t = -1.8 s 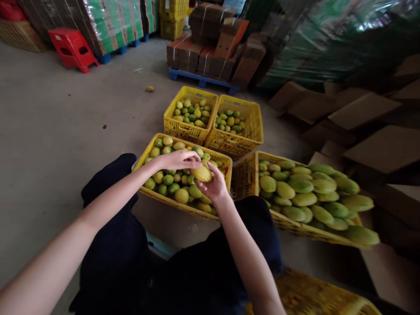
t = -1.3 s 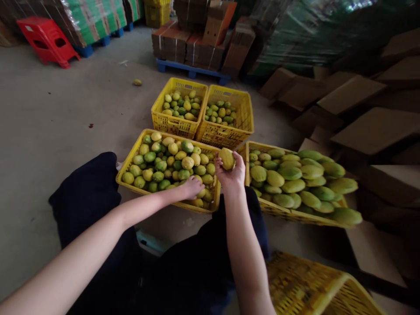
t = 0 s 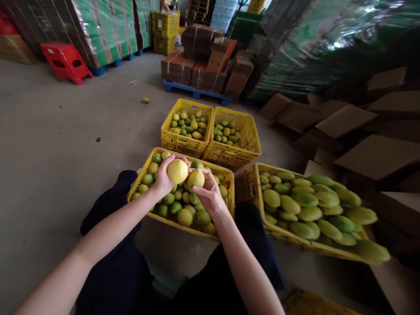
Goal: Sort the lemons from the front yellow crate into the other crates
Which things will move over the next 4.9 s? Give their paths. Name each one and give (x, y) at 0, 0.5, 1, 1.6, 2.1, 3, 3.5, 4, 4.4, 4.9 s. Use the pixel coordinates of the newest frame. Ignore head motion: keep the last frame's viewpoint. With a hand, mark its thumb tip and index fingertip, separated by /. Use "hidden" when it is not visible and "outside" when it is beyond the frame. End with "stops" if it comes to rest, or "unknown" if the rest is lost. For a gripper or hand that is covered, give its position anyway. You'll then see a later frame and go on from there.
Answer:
greenish-yellow lemon: (196, 179) (204, 178) (196, 179) (207, 176) (215, 170) (217, 178) (215, 176) (204, 182) (209, 173) (184, 167)
plump yellow lemon: (177, 171) (186, 175) (180, 172) (190, 176) (198, 169) (195, 171) (193, 174) (190, 176) (181, 170) (177, 181)
left hand: (174, 151)/(183, 161) (185, 159)/(194, 168) (173, 151)/(187, 166) (190, 162)/(191, 174) (196, 165)/(199, 171) (200, 187)/(200, 160) (203, 185)/(199, 165) (191, 164)/(195, 180) (178, 154)/(186, 163) unknown
right hand: (193, 187)/(200, 171) (195, 187)/(209, 172) (191, 181)/(199, 168) (210, 165)/(207, 167) (217, 172)/(210, 169) (201, 181)/(211, 167) (202, 181)/(207, 166) (206, 168)/(203, 179) (207, 164)/(207, 162) (166, 188)/(181, 166)

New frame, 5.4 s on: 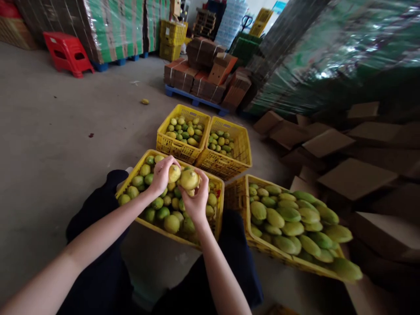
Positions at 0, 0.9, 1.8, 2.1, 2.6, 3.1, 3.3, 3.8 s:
greenish-yellow lemon: (174, 173) (169, 173) (180, 169) (187, 168) (189, 168) (185, 168) (189, 171) (188, 167)
plump yellow lemon: (175, 184) (187, 183) (195, 183) (207, 175) (207, 174) (205, 174) (207, 176) (207, 172)
left hand: (173, 158)/(177, 170) (170, 162)/(173, 162) (181, 164)/(180, 162) (191, 178)/(187, 160) (188, 175)/(186, 161) (188, 172)/(188, 164) (190, 174)/(188, 167) (180, 165)/(183, 162)

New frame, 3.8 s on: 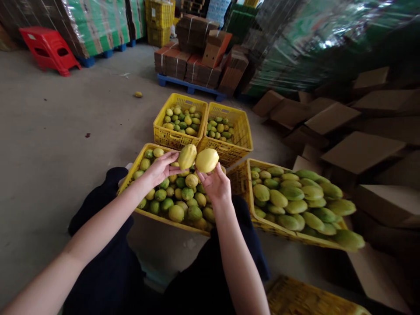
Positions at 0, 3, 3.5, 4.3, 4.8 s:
large ridged green lemon: hidden hidden hidden (164, 177) (141, 163)
left hand: (179, 156)/(181, 152) (162, 197)/(164, 192) unknown
right hand: (212, 161)/(212, 160) (199, 169)/(200, 168) (180, 194)/(185, 186) (178, 181)/(183, 173) (159, 206)/(161, 188)

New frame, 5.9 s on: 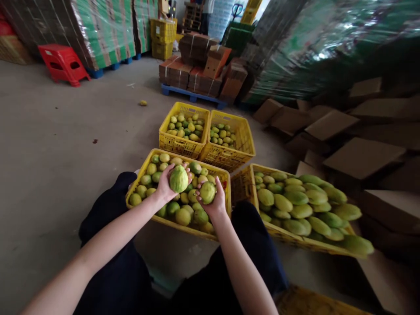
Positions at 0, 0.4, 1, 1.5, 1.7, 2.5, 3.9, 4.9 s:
large ridged green lemon: (178, 179) (189, 183) (189, 185) (182, 179) (180, 175) (179, 174) (179, 182) (193, 178)
small green lemon: (207, 192) (206, 185) (202, 189) (197, 186) (200, 183) (202, 184) (185, 168) (180, 170)
left hand: (175, 165)/(183, 164) (189, 170)/(191, 168) (194, 177)/(196, 182) (182, 167)/(186, 167) (179, 164)/(184, 164) (178, 162)/(183, 161) (181, 165)/(189, 162) (177, 156)/(181, 158)
right hand: (214, 175)/(204, 183) (216, 174)/(204, 180) (211, 180)/(199, 181) (203, 175)/(200, 176) (204, 174)/(201, 174) (204, 172)/(205, 174) (170, 190)/(177, 170) (181, 183)/(193, 170)

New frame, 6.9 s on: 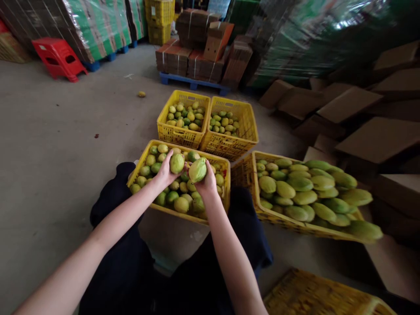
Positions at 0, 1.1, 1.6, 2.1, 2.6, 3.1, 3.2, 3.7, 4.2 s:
right hand: (205, 160)/(196, 160) (199, 163)/(195, 163) (206, 161)/(203, 154) (202, 162)/(200, 157) stops

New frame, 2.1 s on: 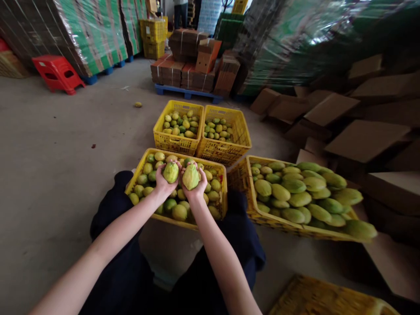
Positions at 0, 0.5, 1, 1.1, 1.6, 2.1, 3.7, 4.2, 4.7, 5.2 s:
large ridged green lemon: (191, 177) (192, 177) (191, 177) (191, 176) (191, 177) (191, 177) (219, 174) (178, 229) (230, 124) hidden
left hand: (166, 164)/(169, 160) (168, 165)/(173, 157) (168, 163)/(172, 154) (169, 163)/(174, 153) (169, 163)/(174, 154) (169, 164)/(174, 156) (165, 147)/(164, 148) (162, 187)/(164, 185) (162, 197)/(162, 193) (168, 196)/(168, 193)
right hand: (197, 168)/(195, 164) (197, 169)/(195, 164) (197, 169)/(196, 162) (197, 169)/(196, 163) (197, 169)/(196, 164) (197, 169)/(196, 164) (226, 171)/(225, 165) (171, 219)/(167, 222) (245, 134)/(241, 136) (196, 182)/(196, 176)

